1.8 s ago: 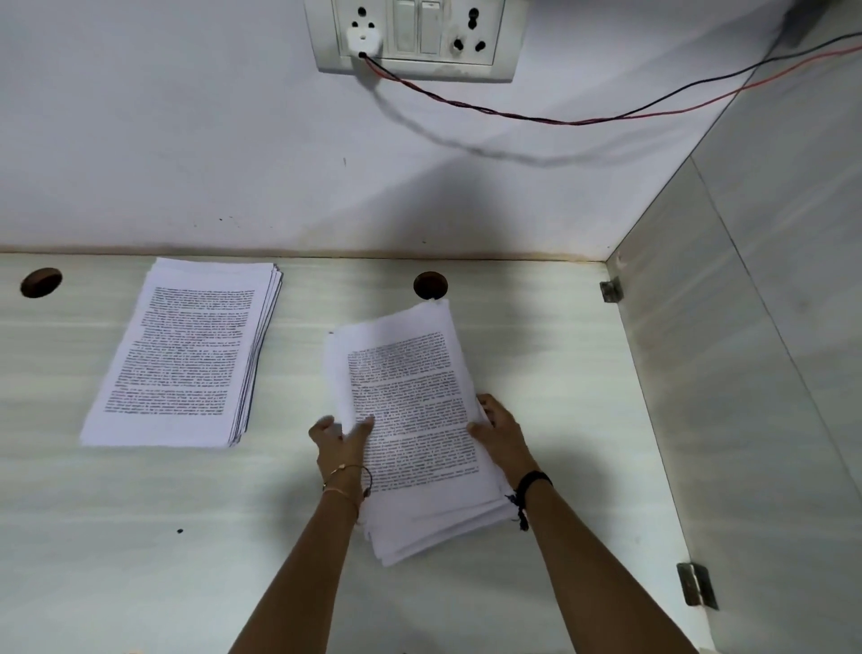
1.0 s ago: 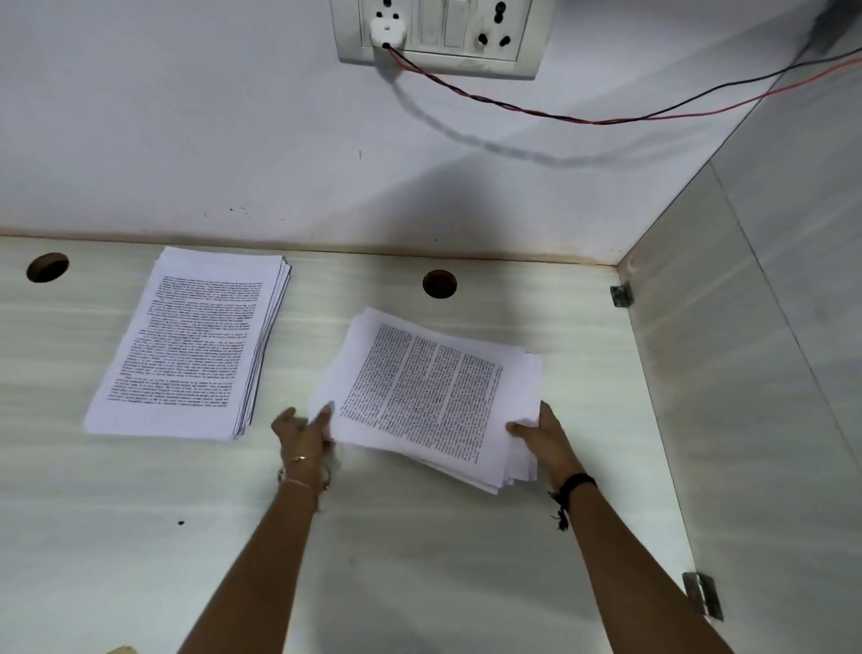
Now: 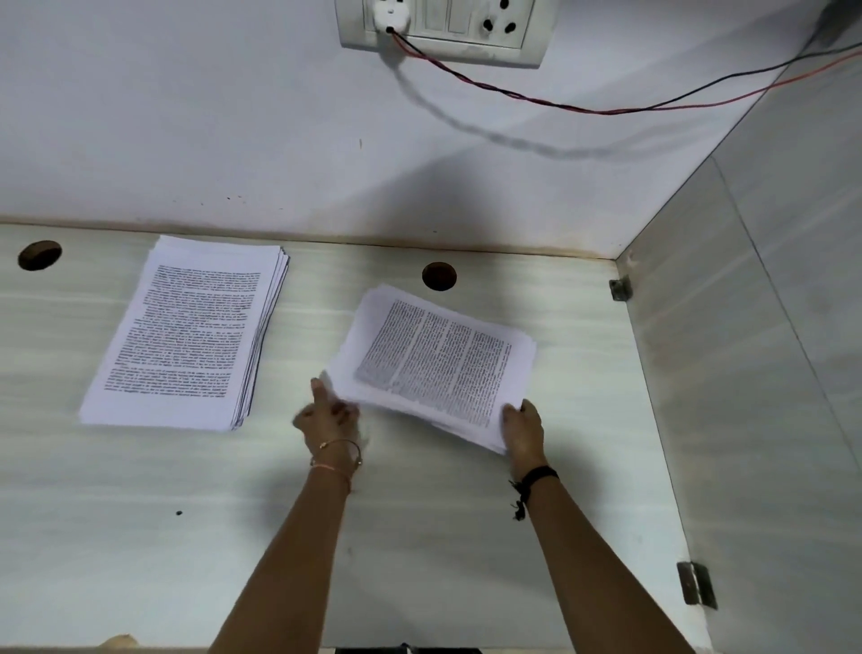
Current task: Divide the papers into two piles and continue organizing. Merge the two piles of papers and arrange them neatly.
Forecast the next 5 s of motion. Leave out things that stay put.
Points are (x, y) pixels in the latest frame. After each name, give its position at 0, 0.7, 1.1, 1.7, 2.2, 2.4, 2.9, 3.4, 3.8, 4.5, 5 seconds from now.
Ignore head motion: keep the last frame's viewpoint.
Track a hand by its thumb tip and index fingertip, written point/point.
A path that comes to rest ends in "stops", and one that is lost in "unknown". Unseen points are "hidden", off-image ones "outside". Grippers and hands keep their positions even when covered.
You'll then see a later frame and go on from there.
stack of printed papers: (434, 365) (385, 362) (393, 359) (449, 386) (401, 402) (400, 434) (400, 428) (391, 420) (402, 404) (272, 343) (177, 323)
left hand: (342, 375)/(340, 393) (351, 420)/(337, 417) (368, 428)/(359, 422) (361, 387)/(347, 381) (372, 415)/(359, 409) (357, 433)/(333, 414) (339, 389)/(316, 368) (344, 352)/(318, 344) (352, 381)/(345, 379) (194, 360)/(194, 356) (102, 358)/(105, 341)
right hand: (506, 412)/(500, 412) (468, 394)/(477, 402) (460, 399)/(470, 389) (527, 405)/(526, 403) (466, 418)/(461, 404) (469, 391)/(469, 390) (442, 362)/(458, 336) (442, 348)/(446, 334) (459, 341)/(470, 329) (327, 357)/(320, 336) (228, 341)/(244, 326)

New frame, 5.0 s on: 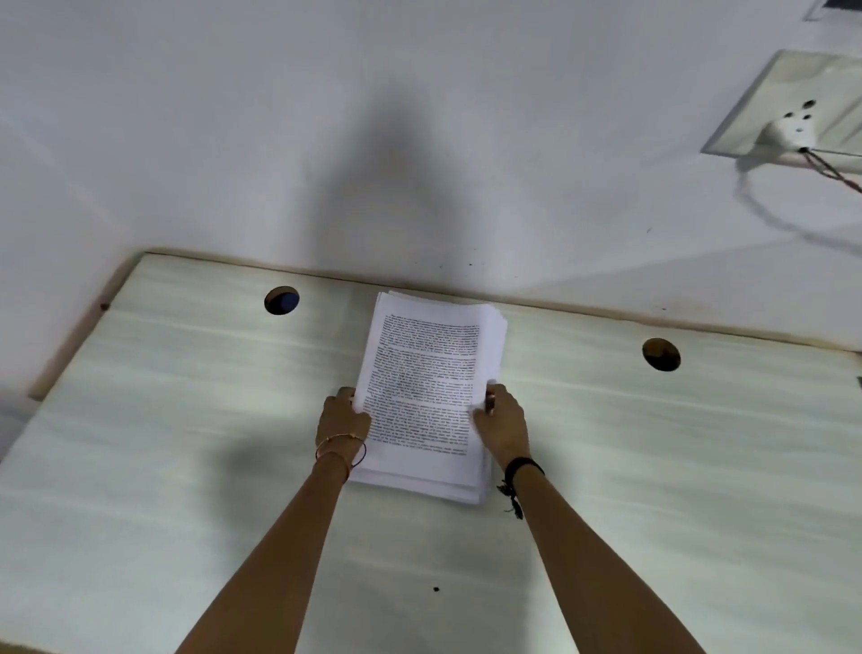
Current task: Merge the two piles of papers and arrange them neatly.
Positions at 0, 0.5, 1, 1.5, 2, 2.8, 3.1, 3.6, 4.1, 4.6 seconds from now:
stack of printed papers: (424, 387) (424, 392) (429, 413) (443, 368) (460, 428) (465, 436) (471, 427) (471, 386) (467, 392) (463, 418)
stack of printed papers: (424, 402) (424, 403) (432, 426) hidden hidden hidden hidden hidden hidden hidden
left hand: (364, 417)/(357, 398) (395, 380)/(384, 395) (412, 415)/(407, 409) (401, 396)/(398, 375) (404, 417)/(399, 392) (437, 428)/(387, 347) (443, 407)/(409, 343) (423, 366)/(398, 394) (429, 393)/(399, 392) (417, 431)/(398, 415)
right hand: (473, 411)/(481, 395) (472, 397)/(490, 389) (463, 398)/(486, 394) (485, 384)/(484, 375) (505, 418)/(509, 389) (579, 344)/(579, 333) (573, 333)/(577, 328) (525, 373)/(568, 406) (515, 383)/(544, 397) (502, 420)/(521, 413)

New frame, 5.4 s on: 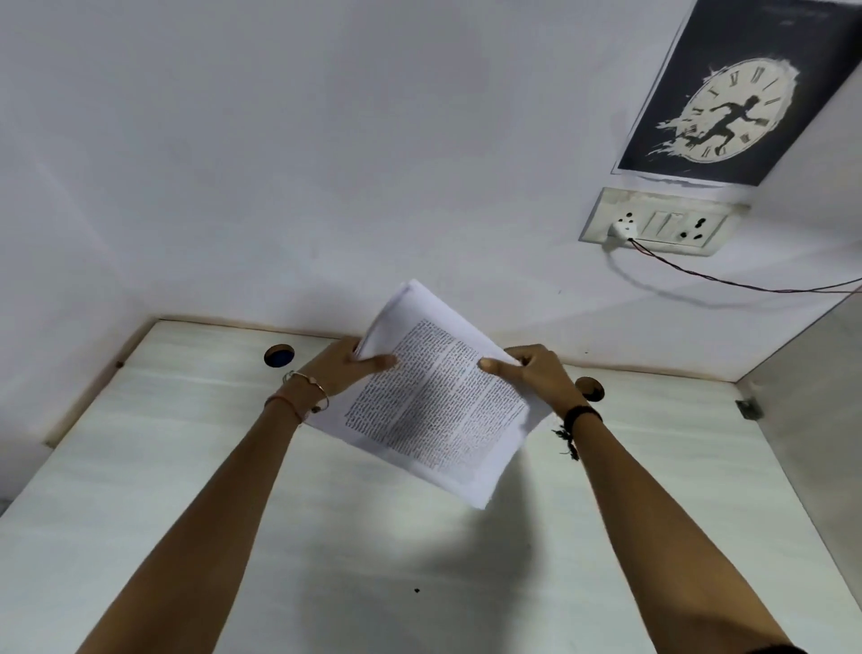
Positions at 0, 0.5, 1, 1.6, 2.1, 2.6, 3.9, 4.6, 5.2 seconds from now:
stack of printed papers: (428, 398) (446, 386) (437, 408) (437, 413) (451, 389) (445, 373) (420, 391) (447, 388) (439, 414)
left hand: (403, 362)/(385, 370) (392, 377)/(386, 382) (384, 435)/(376, 411) (392, 423)/(368, 418) (410, 392)/(412, 378) (417, 365)/(409, 356) (396, 396)/(393, 399) (391, 384)/(383, 389) (384, 434)/(371, 419)
right hand: (481, 364)/(506, 384) (504, 387)/(500, 374) (476, 428)/(484, 412) (477, 440)/(484, 421) (483, 362)/(507, 349) (495, 364)/(488, 358) (497, 406)/(487, 406) (505, 383)/(504, 368) (481, 432)/(490, 421)

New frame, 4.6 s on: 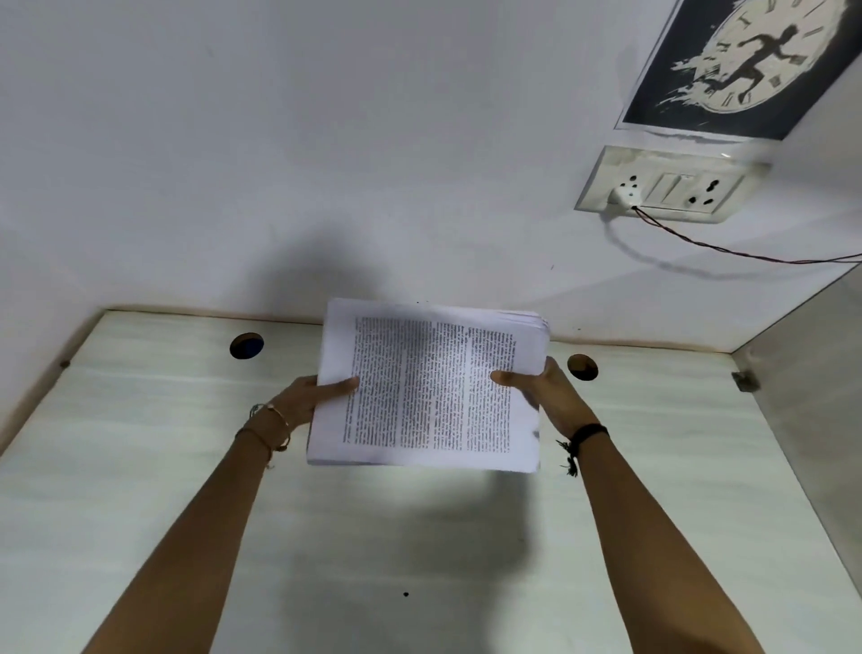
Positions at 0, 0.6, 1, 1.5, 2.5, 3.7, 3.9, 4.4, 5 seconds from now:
stack of printed papers: (430, 386) (422, 410) (424, 416) (438, 407) (423, 372) (414, 467) stops
left hand: (365, 386)/(358, 386) (362, 434)/(348, 417) (369, 436)/(347, 419) (359, 403)/(362, 374) (377, 380)/(380, 382) (362, 484)/(353, 435) (392, 469)/(384, 437) (417, 483)/(391, 447) (419, 482)/(390, 446)
right hand: (494, 377)/(493, 358) (469, 428)/(478, 415) (466, 441)/(479, 425) (475, 369)/(510, 361) (448, 379)/(459, 382) (464, 443)/(472, 448) (464, 442)/(474, 445) (454, 435)/(458, 406) (446, 401)/(449, 375)

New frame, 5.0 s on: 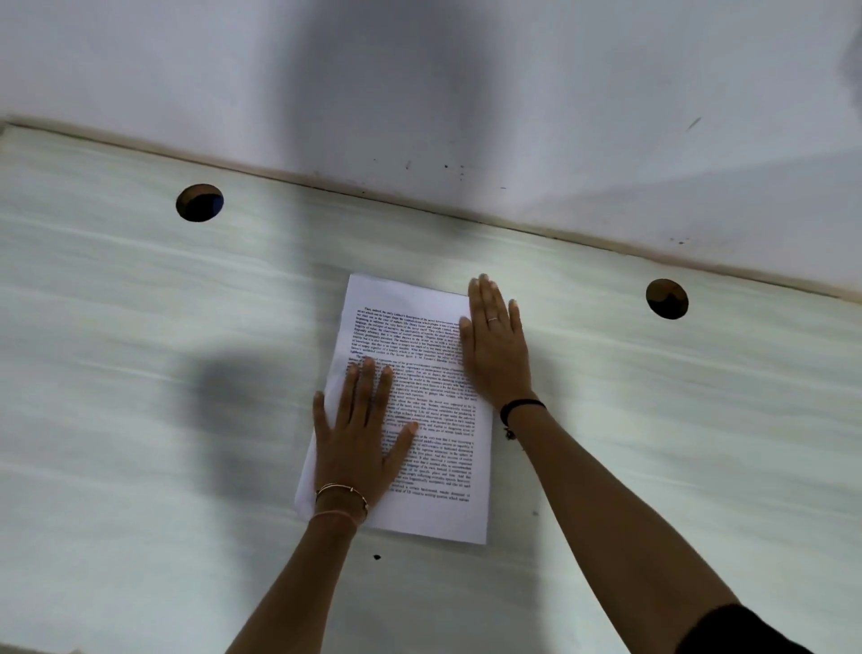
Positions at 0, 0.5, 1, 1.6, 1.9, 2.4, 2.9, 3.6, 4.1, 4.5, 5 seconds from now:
left hand: (413, 425)/(382, 371) (418, 422)/(358, 370) (388, 415)/(357, 372) (364, 408)/(352, 367) (366, 406)/(353, 364) (358, 423)/(354, 380) (337, 413)/(320, 371) (339, 411)/(319, 371) (335, 413)/(316, 370) (322, 397)/(314, 356) (315, 402)/(319, 361)
right hand: (467, 320)/(477, 285) (379, 333)/(358, 301) (409, 367)/(398, 328) (423, 410)/(448, 370) (460, 433)/(483, 393) (458, 433)/(473, 390) (408, 438)/(403, 389) (374, 298)/(376, 262) (478, 388)/(499, 356) (480, 419)/(493, 377) (486, 434)/(496, 393)

